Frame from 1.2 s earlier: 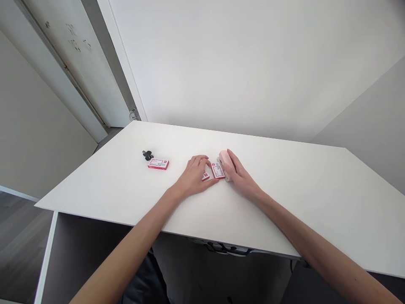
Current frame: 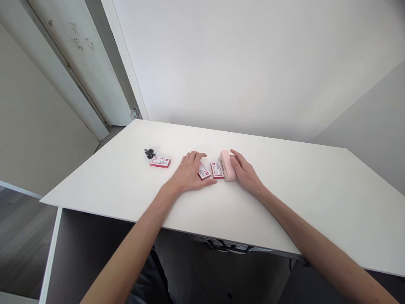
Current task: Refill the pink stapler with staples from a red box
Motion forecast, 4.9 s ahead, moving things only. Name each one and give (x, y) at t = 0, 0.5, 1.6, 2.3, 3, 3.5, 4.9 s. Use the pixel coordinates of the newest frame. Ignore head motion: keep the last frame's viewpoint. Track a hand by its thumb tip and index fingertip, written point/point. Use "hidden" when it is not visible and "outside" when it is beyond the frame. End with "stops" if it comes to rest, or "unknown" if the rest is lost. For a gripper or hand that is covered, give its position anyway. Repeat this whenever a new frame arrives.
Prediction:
red and white staple box: (203, 171) (203, 170) (217, 165) stops
red and white staple box: (160, 162) (160, 162) (160, 162) (171, 167) (212, 162) stops
left hand: (216, 182)/(209, 158) (213, 180)/(206, 159) (216, 170)/(210, 150) (180, 174)/(178, 162) (222, 172)/(217, 141) (171, 159)/(160, 144) (195, 146)/(200, 149)
right hand: (233, 157)/(230, 151) (234, 161)/(231, 160) stops

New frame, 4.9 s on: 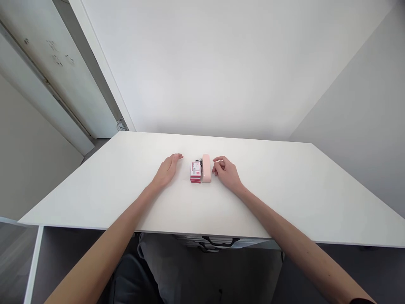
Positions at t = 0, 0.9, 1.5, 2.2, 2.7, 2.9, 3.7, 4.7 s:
pink stapler: (206, 168) (208, 161) (239, 163) (280, 164) stops
red and white staple box: (196, 180) hidden hidden (268, 172) stops
red and white staple box: (196, 176) hidden hidden (270, 168) stops
red and white staple box: (196, 169) hidden hidden (272, 165) stops
left hand: (177, 154)/(183, 156) (154, 176)/(154, 168) (155, 176)/(156, 167) (155, 175)/(154, 166) (155, 175)/(155, 166) (156, 176)/(156, 167) (164, 171)/(160, 161) (190, 157)/(186, 150)
right hand: (216, 164)/(213, 163) (195, 178)/(191, 171) (232, 166)/(232, 160) (275, 148)/(276, 159) (265, 160)/(262, 149) (241, 187)/(233, 173) (217, 162)/(217, 154) (217, 161)/(217, 154)

